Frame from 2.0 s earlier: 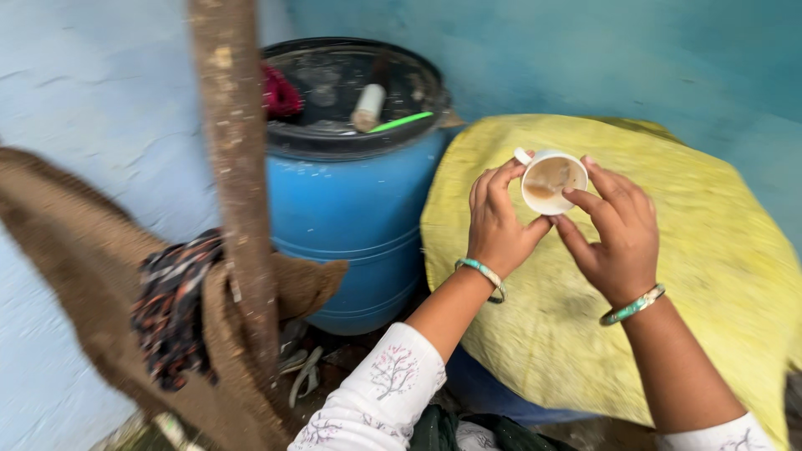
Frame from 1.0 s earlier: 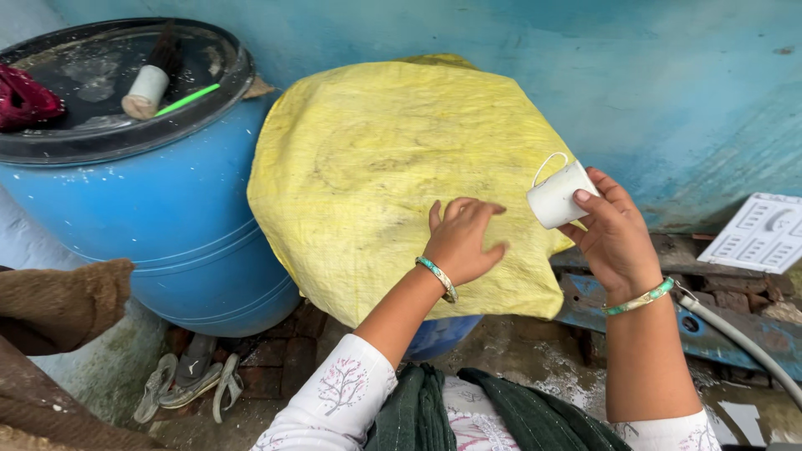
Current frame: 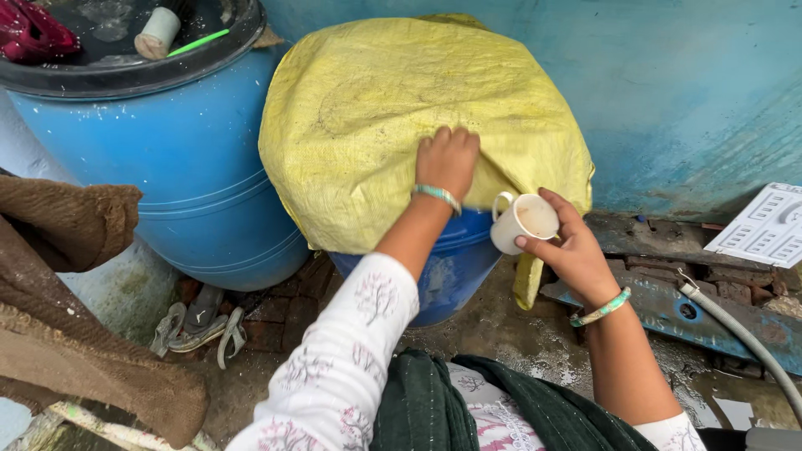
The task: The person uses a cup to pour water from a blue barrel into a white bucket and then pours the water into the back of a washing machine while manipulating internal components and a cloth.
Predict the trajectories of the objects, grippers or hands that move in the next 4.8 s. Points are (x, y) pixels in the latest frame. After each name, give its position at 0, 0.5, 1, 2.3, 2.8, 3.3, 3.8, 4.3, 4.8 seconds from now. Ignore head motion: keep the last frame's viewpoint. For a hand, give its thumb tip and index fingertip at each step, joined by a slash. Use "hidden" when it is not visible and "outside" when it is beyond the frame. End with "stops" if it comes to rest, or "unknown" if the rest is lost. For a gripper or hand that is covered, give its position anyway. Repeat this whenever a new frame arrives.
small white cup: (526, 222) (559, 212) (549, 210) (509, 216) (495, 254) (525, 274) (537, 277) (528, 309) (539, 304)
yellow woven sack: (420, 125) (441, 135) (449, 142) (370, 154) (403, 206) (403, 206) (403, 206) (394, 179) (403, 185)
blue barrel lid: (457, 228) (457, 228) (457, 228) (457, 228) (437, 272) (464, 273) (454, 261) (471, 237) (513, 225)
left hand: (467, 151)/(469, 147) (456, 216)/(490, 190) (462, 224)/(499, 195) (440, 292)/(457, 254) (459, 315)/(456, 311) (478, 311)/(474, 304) (480, 285)/(473, 276) (482, 238)/(477, 214) (513, 190)/(500, 191)
right hand: (521, 242)/(539, 192) (542, 228)/(577, 185) (532, 227)/(565, 178) (497, 243)/(520, 182) (484, 281)/(508, 221) (507, 296)/(546, 252) (515, 302)/(563, 254) (510, 337)/(546, 277) (525, 332)/(553, 273)

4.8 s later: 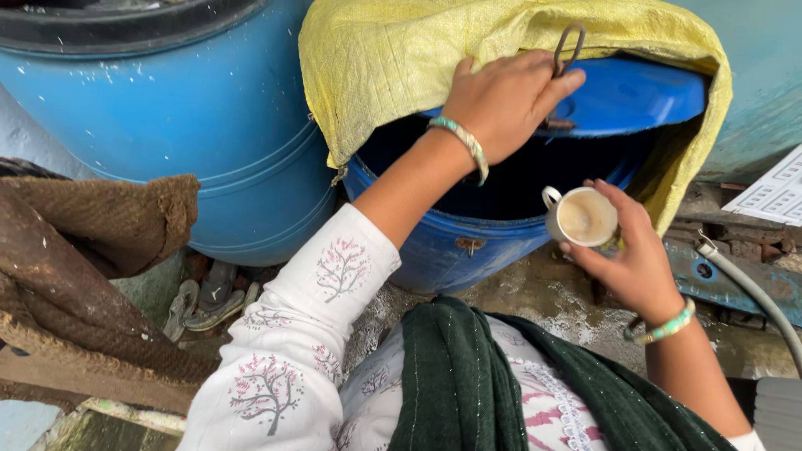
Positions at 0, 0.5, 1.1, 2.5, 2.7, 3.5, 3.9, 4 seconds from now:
small white cup: (583, 218) (550, 194) (537, 194) (532, 181) (535, 177) (533, 182) stops
yellow woven sack: (482, 44) (499, 16) outside outside outside outside outside outside
blue barrel lid: (608, 98) (672, 65) (699, 60) (716, 59) (719, 54) (739, 55) (755, 56) (755, 60)
left hand: (573, 82)/(549, 92) (658, 3)/(618, 29) outside/(669, 3) outside/(635, 34) outside/(634, 33) outside/(655, 38) outside/(675, 35) outside/(679, 36)
right hand: (566, 249)/(600, 184) (554, 222)/(549, 165) (547, 225)/(535, 166) (542, 208)/(545, 177) (547, 202)/(548, 172) (544, 207)/(545, 171) (545, 213)/(544, 174) (540, 215)/(544, 178)

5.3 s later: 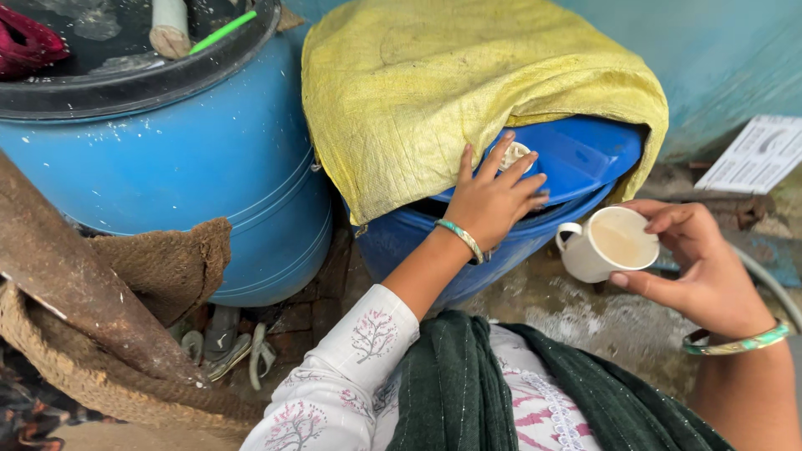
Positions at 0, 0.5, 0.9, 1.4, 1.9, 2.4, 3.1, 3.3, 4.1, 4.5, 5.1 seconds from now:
small white cup: (610, 244) (609, 244) (628, 269) (745, 400) outside outside outside outside hidden hidden hidden
blue barrel lid: (558, 160) (534, 180) (534, 180) (534, 180) hidden hidden hidden hidden hidden hidden hidden
left hand: (541, 206)/(539, 183) (522, 291)/(545, 217) (567, 282)/(585, 225) (691, 386)/(721, 354) outside outside outside outside unknown
right hand: (619, 282)/(651, 233) (606, 281)/(644, 238) (620, 303)/(671, 262) (724, 437)/(801, 402) outside outside outside outside unknown

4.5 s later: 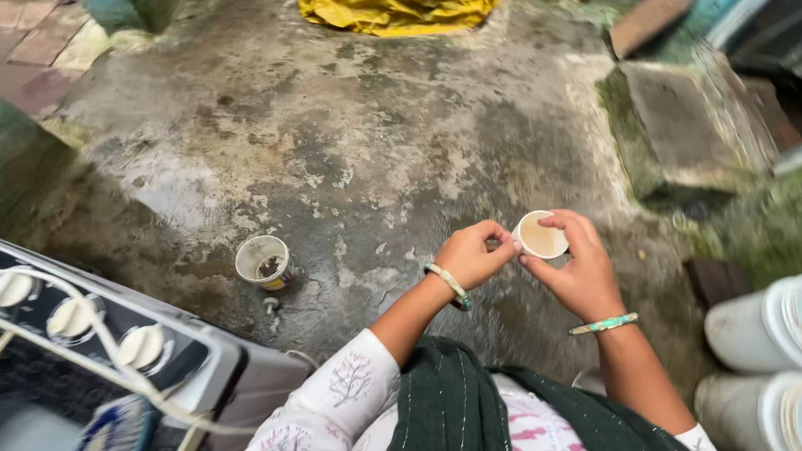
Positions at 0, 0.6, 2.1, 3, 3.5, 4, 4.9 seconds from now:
small white cup: (543, 236) (495, 80) (247, 16) (255, 65) (265, 67) (283, 75) (296, 106)
left hand: (517, 249)/(504, 247) (482, 103)/(472, 110) (251, 48)/(243, 58) (241, 87)/(238, 90) (259, 92)/(243, 103) (281, 90)/(271, 104) (297, 118)/(288, 130)
right hand: (526, 259)/(545, 224) (492, 101)/(498, 61) (262, 42)/(230, 12) (277, 77)/(231, 65) (285, 78)/(244, 60) (298, 86)/(264, 71) (311, 117)/(277, 106)

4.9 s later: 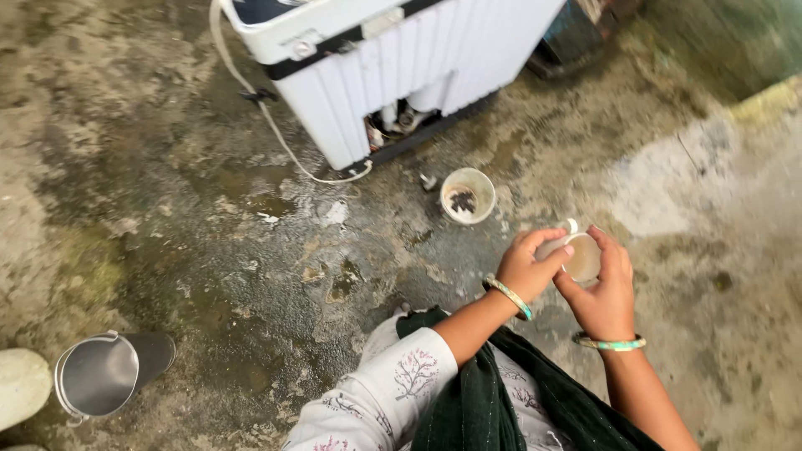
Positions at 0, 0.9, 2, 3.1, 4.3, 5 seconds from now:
small white cup: (578, 257) (526, 250) (507, 236) (506, 229) stops
left hand: (568, 252)/(561, 235) (521, 231)/(523, 221) (504, 226)/(497, 226) (556, 145)/(572, 140) (508, 148)/(536, 137) (499, 198)/(494, 196)
right hand: (558, 272)/(593, 230) (519, 236)/(537, 218) (500, 230)/(509, 220) (554, 134)/(571, 130) (507, 109)/(525, 98) (508, 139)/(524, 122)

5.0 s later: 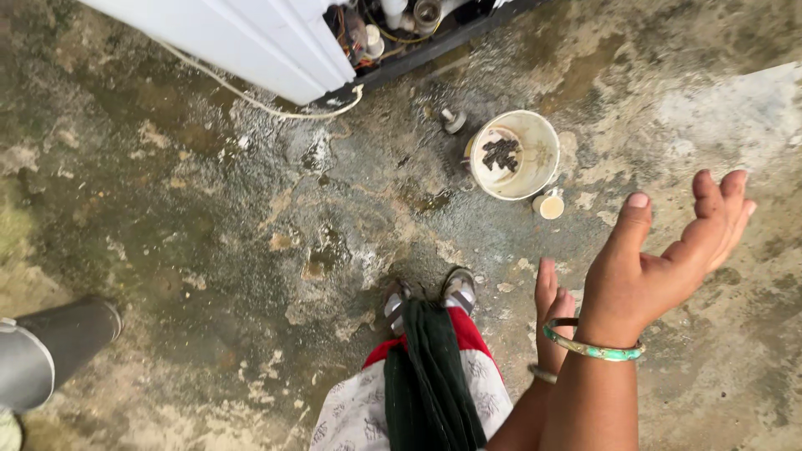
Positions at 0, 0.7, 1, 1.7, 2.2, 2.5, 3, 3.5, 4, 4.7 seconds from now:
left hand: (570, 274)/(557, 245) (451, 231)/(447, 211) (477, 156)/(459, 138) (505, 154)/(502, 121) (456, 128)/(452, 103) (443, 148)/(443, 137) (435, 159)/(428, 150) (431, 140)/(434, 141) (469, 152)/(466, 150) (490, 161)/(491, 158)
right hand: (639, 208)/(696, 183) (527, 193)/(553, 182) unknown

